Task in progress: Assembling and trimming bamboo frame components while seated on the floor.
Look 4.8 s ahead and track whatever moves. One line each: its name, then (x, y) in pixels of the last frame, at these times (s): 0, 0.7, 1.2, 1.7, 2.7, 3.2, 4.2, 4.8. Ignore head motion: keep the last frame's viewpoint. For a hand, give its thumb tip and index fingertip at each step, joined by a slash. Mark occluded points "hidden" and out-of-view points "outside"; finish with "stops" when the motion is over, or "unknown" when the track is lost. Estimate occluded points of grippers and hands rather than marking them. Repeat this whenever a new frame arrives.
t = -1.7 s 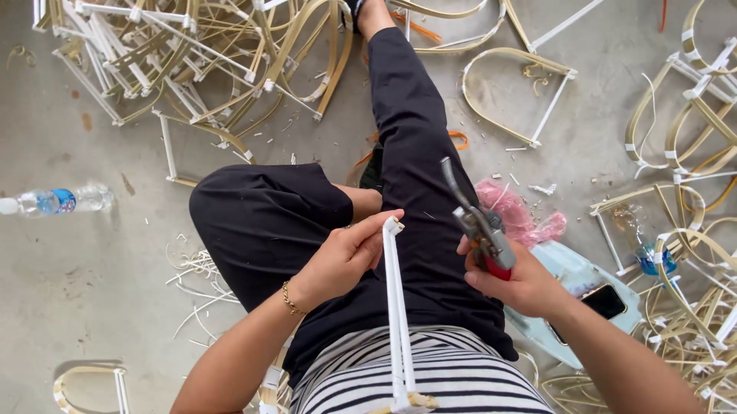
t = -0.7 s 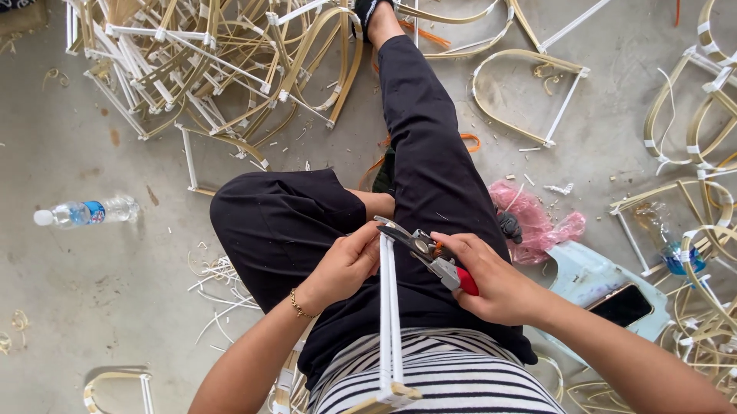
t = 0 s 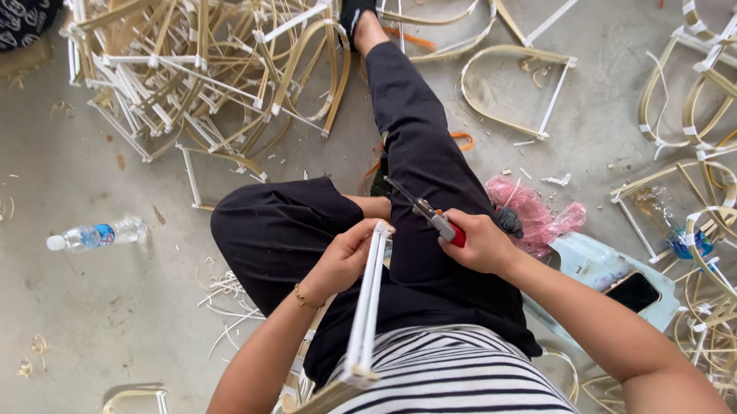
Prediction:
red-handled pruning shears: (433, 216) (403, 191) (473, 202) (515, 187) (505, 194) stops
D-shaped bamboo frame with white crossbar: (359, 313) (330, 294) (320, 274) (263, 95) hidden hidden hidden hidden
D-shaped bamboo frame with white crossbar: (517, 92) (517, 92) (517, 92) (517, 92) (523, 71) (375, 138) (263, 273) (293, 293)
left hand: (375, 232)/(388, 225) (383, 243)/(392, 218) (343, 204)/(361, 197) (195, 103)/(217, 104) (336, 180)/(331, 171) (341, 170)/(346, 150) (325, 207)/(334, 205) (274, 194)/(300, 174)
right hand: (441, 239)/(439, 222) (389, 245)/(380, 206) (481, 248)/(470, 216) (508, 216)/(526, 185) (505, 129)/(503, 126) (456, 216)/(466, 211) (386, 293)/(384, 255) (439, 235)/(424, 205)

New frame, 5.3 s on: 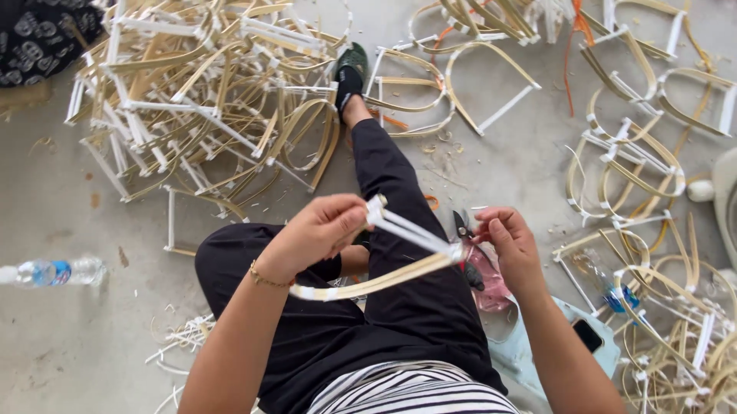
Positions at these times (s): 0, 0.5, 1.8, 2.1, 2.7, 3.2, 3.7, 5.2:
red-handled pruning shears: (465, 239) (465, 239) (465, 239) (465, 239) (465, 239) (465, 239) (465, 239) (432, 295)
D-shaped bamboo frame with white crossbar: (386, 255) (406, 335) hidden hidden hidden (352, 332) (464, 233) (372, 320)
left hand: (358, 206)/(370, 224) (417, 317)/(403, 327) unknown
right hand: (487, 226)/(475, 219) (425, 313)/(436, 333) (400, 305)/(411, 318) (404, 308)/(408, 322) unknown

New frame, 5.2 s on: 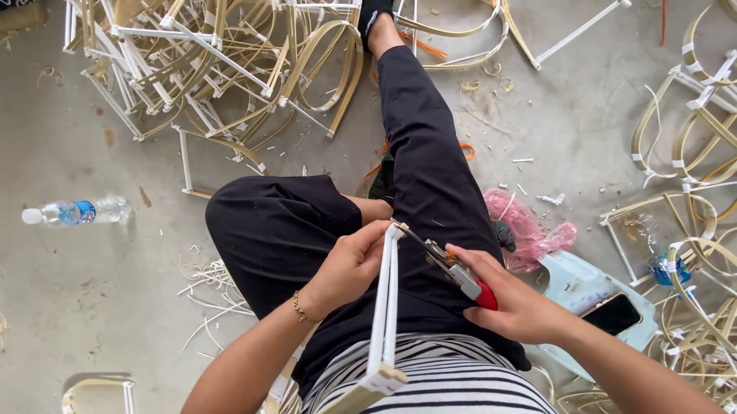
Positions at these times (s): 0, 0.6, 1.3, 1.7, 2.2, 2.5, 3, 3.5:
red-handled pruning shears: (451, 268) (438, 261) (424, 194) (465, 252) (466, 239) (452, 266) (452, 262) (445, 241)
D-shaped bamboo frame with white crossbar: (374, 328) (367, 327) (338, 292) (360, 333) (358, 330) (370, 328) (376, 327) (374, 296)
left hand: (393, 242)/(403, 230) (390, 243)/(403, 237) (354, 248)/(376, 227) (391, 240)/(402, 244) (385, 237)/(397, 230) (387, 235)/(398, 225) (397, 234)/(406, 222) (403, 224)/(415, 218)
right hand: (470, 317)/(448, 247) (443, 287)/(436, 253) (408, 247)/(403, 215) (471, 296)/(457, 260) (466, 297)/(453, 241) (463, 316)/(445, 244) (458, 305)/(448, 240) (456, 269)/(450, 247)

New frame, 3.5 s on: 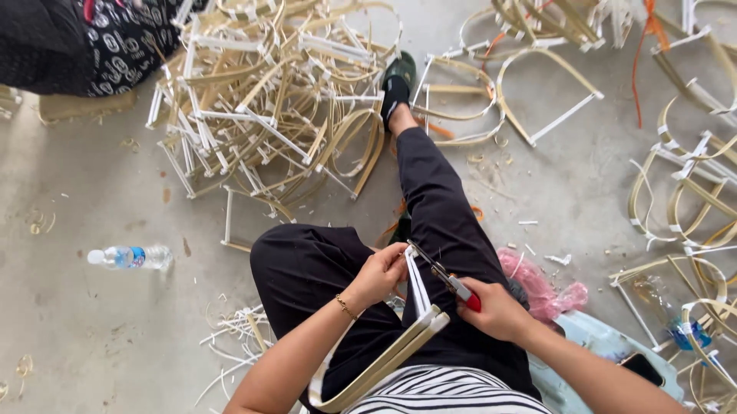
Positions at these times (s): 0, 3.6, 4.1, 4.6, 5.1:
red-handled pruning shears: (451, 282) (526, 235) stops
left hand: (412, 263)/(422, 258) (297, 195)/(290, 202) (296, 197)/(294, 203) (299, 198)/(294, 207) (305, 194)/(296, 207)

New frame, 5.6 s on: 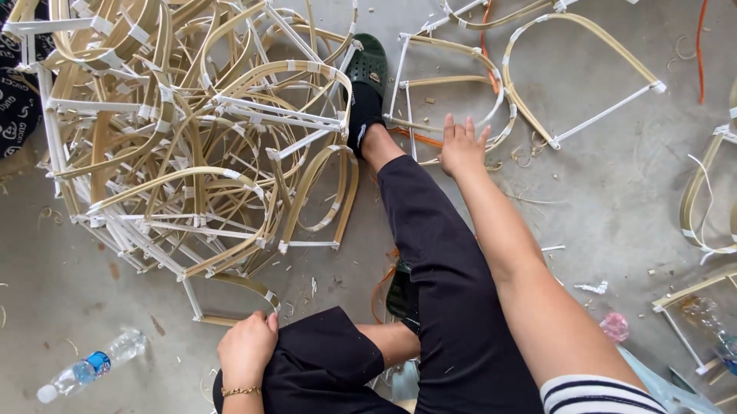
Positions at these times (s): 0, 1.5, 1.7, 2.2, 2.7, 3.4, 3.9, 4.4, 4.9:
D-shaped bamboo frame with white crossbar: (447, 86) (348, 372) (380, 331) (442, 308) (434, 236) (508, 328) (398, 292) (412, 295) (412, 325)
left hand: (274, 315)/(262, 327) outside/(366, 399) (382, 392)/(395, 385) (376, 402)/(396, 399) outside outside (337, 397)/(351, 387) (346, 396)/(354, 370) (350, 389)/(361, 373)
right hand: (443, 152)/(451, 117) outside outside outside outside/(474, 387) (459, 390)/(447, 366) (466, 375)/(453, 334) (466, 409)/(454, 365) outside

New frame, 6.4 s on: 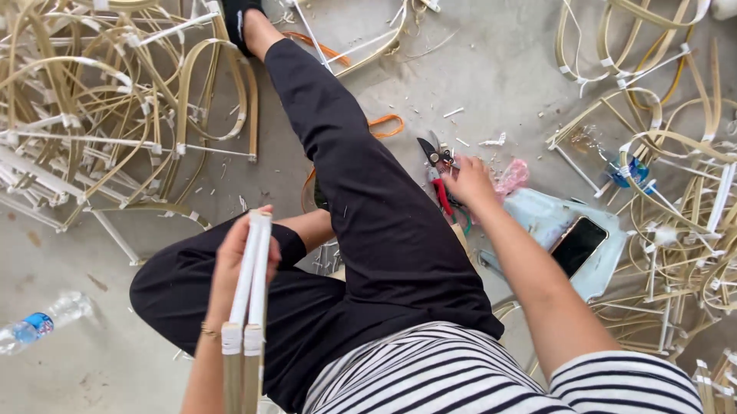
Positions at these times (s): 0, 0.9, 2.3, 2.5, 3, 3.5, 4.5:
red-handled pruning shears: (439, 175) (466, 143) (378, 217) (365, 185) (354, 187) (463, 176) (437, 175)
D-shaped bamboo frame with white crossbar: (248, 310) (316, 343) (286, 315) (285, 313) (320, 345) hidden hidden
D-shaped bamboo frame with white crossbar: (355, 29) (355, 29) (355, 29) (355, 29) (355, 29) (355, 29) (398, 35)
left hand: (267, 241)/(270, 211) (321, 245)/(337, 229) (204, 254)/(200, 232) (197, 308)/(182, 268) (321, 269)/(331, 272) (162, 191)/(167, 188) (280, 204)/(272, 191)
right hand: (442, 178)/(462, 155) (462, 184)/(453, 176) (372, 281)/(356, 238) (350, 253)/(346, 215) (355, 250)/(346, 210) (455, 199)/(481, 171) (438, 74)/(445, 77)

